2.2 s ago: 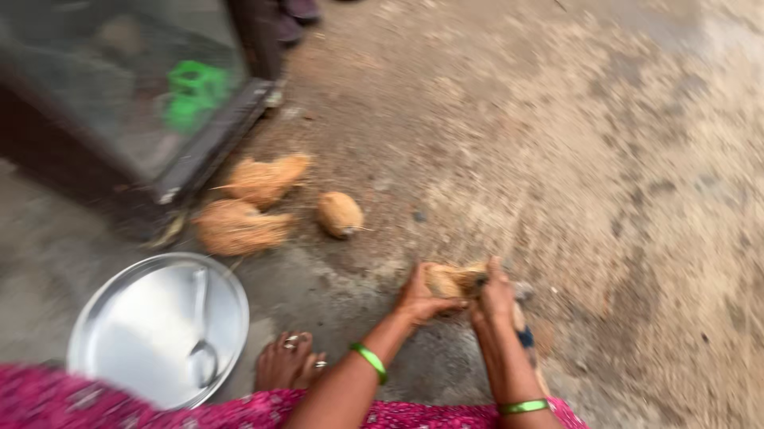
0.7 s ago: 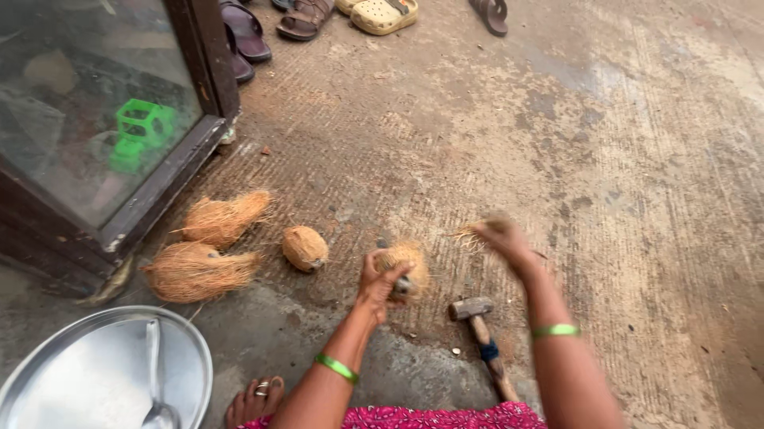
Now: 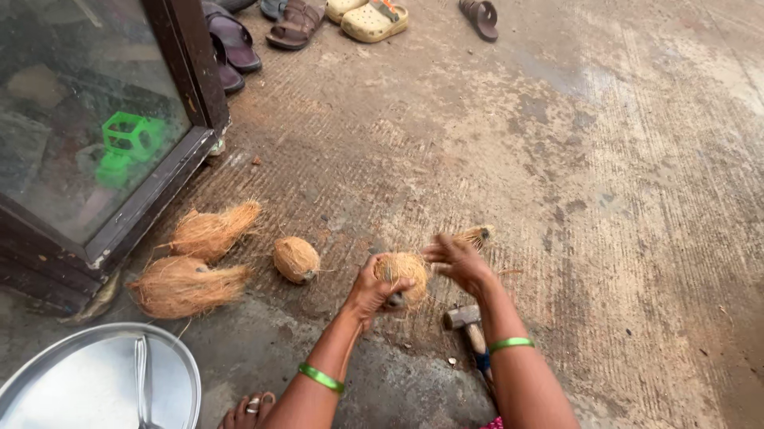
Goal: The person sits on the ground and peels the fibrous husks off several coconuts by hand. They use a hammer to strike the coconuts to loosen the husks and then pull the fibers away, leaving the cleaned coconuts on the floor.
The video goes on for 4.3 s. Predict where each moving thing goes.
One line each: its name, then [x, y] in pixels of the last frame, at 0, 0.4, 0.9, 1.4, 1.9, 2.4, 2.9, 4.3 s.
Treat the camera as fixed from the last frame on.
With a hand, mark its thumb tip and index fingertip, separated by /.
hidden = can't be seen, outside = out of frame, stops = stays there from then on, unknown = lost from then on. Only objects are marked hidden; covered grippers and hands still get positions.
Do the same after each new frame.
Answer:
round brown coconut: [401, 278] [401, 272] [394, 278] [397, 277] [386, 286] [390, 294] [392, 307] [371, 261]
left hand: [416, 283]/[392, 255] [414, 280]/[391, 247] [405, 278]/[387, 254] [394, 268]/[394, 261] [394, 271]/[367, 276] [408, 311]/[366, 264] [407, 334]/[381, 269] [384, 282]/[367, 237]
right hand: [440, 235]/[427, 242] [439, 241]/[447, 233] [449, 241]/[451, 234] [444, 257]/[441, 256] [430, 258]/[424, 260] [406, 308]/[404, 280] [404, 327]/[394, 310] [453, 288]/[469, 261]

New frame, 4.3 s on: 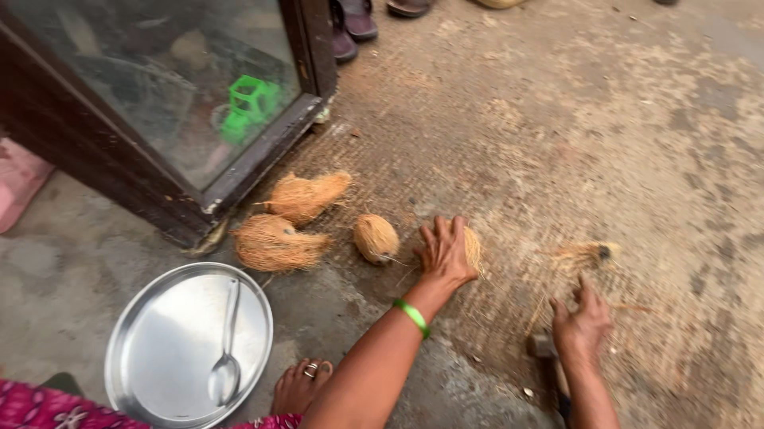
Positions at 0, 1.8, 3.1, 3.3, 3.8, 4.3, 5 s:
round brown coconut: [461, 250] [446, 233] stops
large fibrous coconut: [275, 243] [494, 321] [496, 343] [542, 386] [508, 314] [475, 321] [475, 290]
long strip of coconut husk: hidden hidden [520, 317] [571, 331] [636, 339] [599, 290] [599, 290]
left hand: [471, 276]/[461, 223] [511, 353]/[509, 301] [507, 369]/[490, 321] [537, 407]/[532, 353] [497, 319]/[466, 258] [478, 330]/[456, 268] [453, 265]/[456, 249]
right hand: [553, 301]/[581, 275] [538, 308]/[557, 288] [548, 315]/[535, 309] [589, 331]/[569, 315] [669, 315]/[654, 308] [493, 275]/[481, 276] [482, 294]/[484, 259]

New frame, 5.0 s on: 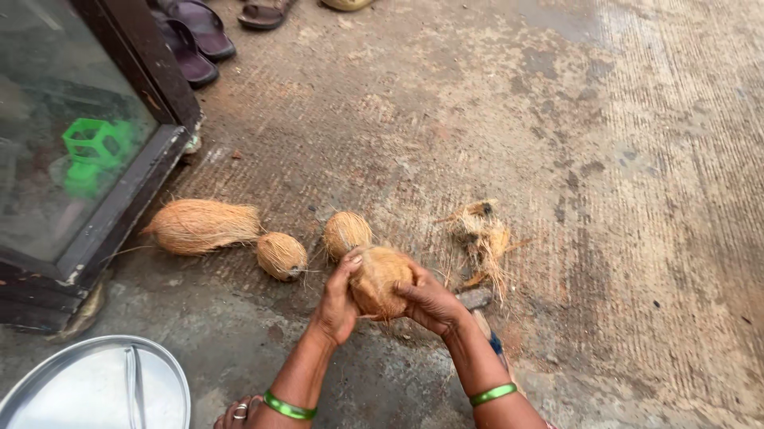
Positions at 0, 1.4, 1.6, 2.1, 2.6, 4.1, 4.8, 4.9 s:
large fibrous coconut: [381, 281] [393, 269] [414, 279] [383, 267] [388, 274] [389, 281] [344, 251] [348, 251]
left hand: [362, 264]/[365, 247] [424, 292]/[368, 244] [442, 301]/[388, 251] [391, 294]/[355, 238] [401, 292]/[363, 243] [401, 294]/[366, 250] [353, 268]/[326, 229] [362, 270]/[326, 228]
right hand: [396, 282]/[394, 249] [425, 254]/[423, 256] [447, 257]/[443, 262] [418, 255]/[417, 237] [446, 249]/[443, 253] [428, 250]/[425, 255] [459, 260]/[459, 255] [459, 261]/[463, 249]

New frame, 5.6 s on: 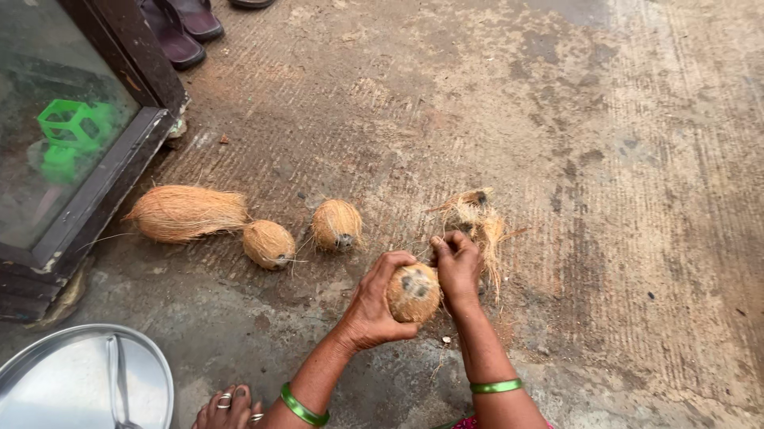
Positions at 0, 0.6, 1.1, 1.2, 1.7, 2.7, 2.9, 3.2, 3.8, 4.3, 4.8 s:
round brown coconut: [337, 224] [337, 224] [337, 224] [337, 224] [337, 224] [337, 224] [337, 224] [337, 224] [337, 224] [346, 248] [295, 268]
large fibrous coconut: [412, 293] [358, 269] [371, 271] [380, 278] [368, 264] [347, 250] [346, 251] [234, 249] [215, 272] stops
left hand: [418, 322]/[409, 259] [341, 279]/[348, 243] [387, 300]/[354, 238] [392, 308]/[362, 238] [376, 291]/[352, 229] [362, 270]/[326, 221] [352, 267]/[319, 221] [261, 262]/[211, 218] [313, 242]/[355, 203] [360, 262]/[349, 235] [282, 242]/[276, 201]
right hand: [442, 241]/[438, 246] [390, 260]/[384, 237] [394, 260]/[396, 237] [398, 257]/[398, 243] [444, 237]/[445, 247] [403, 261]/[398, 257] [416, 255]/[412, 256] [450, 250]/[454, 243] [439, 273]/[444, 257] [423, 283]/[427, 267] [437, 287]/[438, 269]

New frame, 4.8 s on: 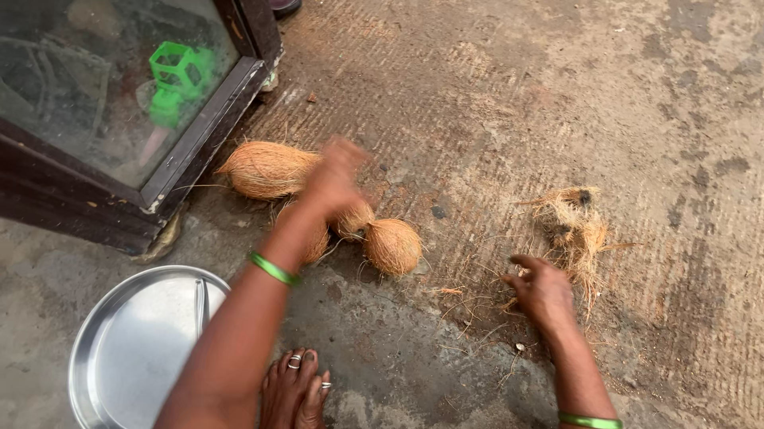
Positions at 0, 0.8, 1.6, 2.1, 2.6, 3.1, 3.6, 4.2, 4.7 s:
elongated husky coconut: [270, 169] [309, 100] [467, 219] [462, 218] [468, 219] [466, 221] [468, 221] [466, 218] [461, 217]
wooden-handled hammer with blue band: hidden [579, 329] [670, 272] [527, 250] [755, 213] outside [697, 222] [536, 261] [513, 249]
left hand: [360, 207]/[359, 163] [338, 153]/[290, 96] [458, 253]/[446, 190] [457, 250]/[447, 192] [456, 252]/[447, 194] [450, 253]/[447, 190] [447, 239]/[449, 184] [452, 247]/[438, 184] [447, 249]/[437, 193]
right hand: [511, 279]/[514, 260] [577, 346]/[597, 321] [591, 291]/[607, 276] [505, 265]/[530, 247] [593, 219]/[629, 217] outside [629, 245]/[630, 245] [516, 283]/[541, 270] [507, 251]/[537, 236]

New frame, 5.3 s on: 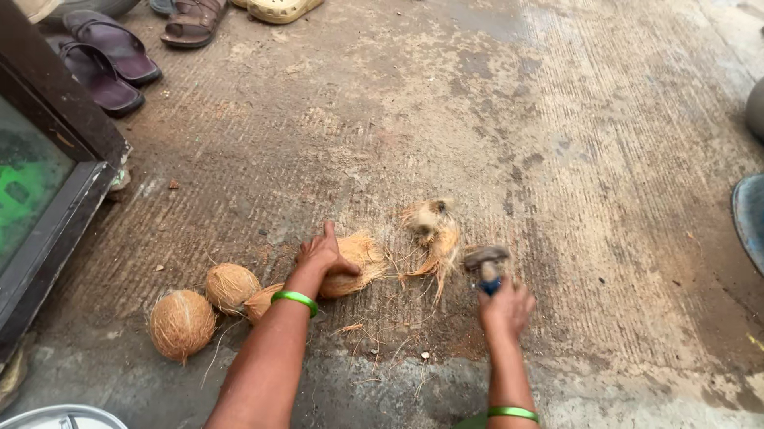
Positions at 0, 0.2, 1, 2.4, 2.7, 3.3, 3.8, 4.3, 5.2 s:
elongated husky coconut: [350, 263] [354, 270] [378, 295] [372, 294] [391, 294] [411, 278] [416, 276] [446, 278] [430, 272]
wooden-handled hammer with blue band: [491, 284] [509, 315] stops
left hand: [364, 274]/[330, 227] [368, 296]/[337, 235] [392, 283]/[368, 277] [336, 225]/[327, 246] [330, 213]/[345, 238] [402, 213]/[387, 217] [404, 231]/[413, 238] [447, 338]/[451, 334] [366, 269]/[361, 222]
right hand: [483, 288]/[488, 287] [404, 291]/[396, 292] [389, 274]/[381, 273] [369, 308]/[383, 259] [390, 292]/[398, 265] [422, 274]/[416, 254] [436, 263]/[434, 256] [475, 255]/[459, 252] [428, 264]/[455, 243]

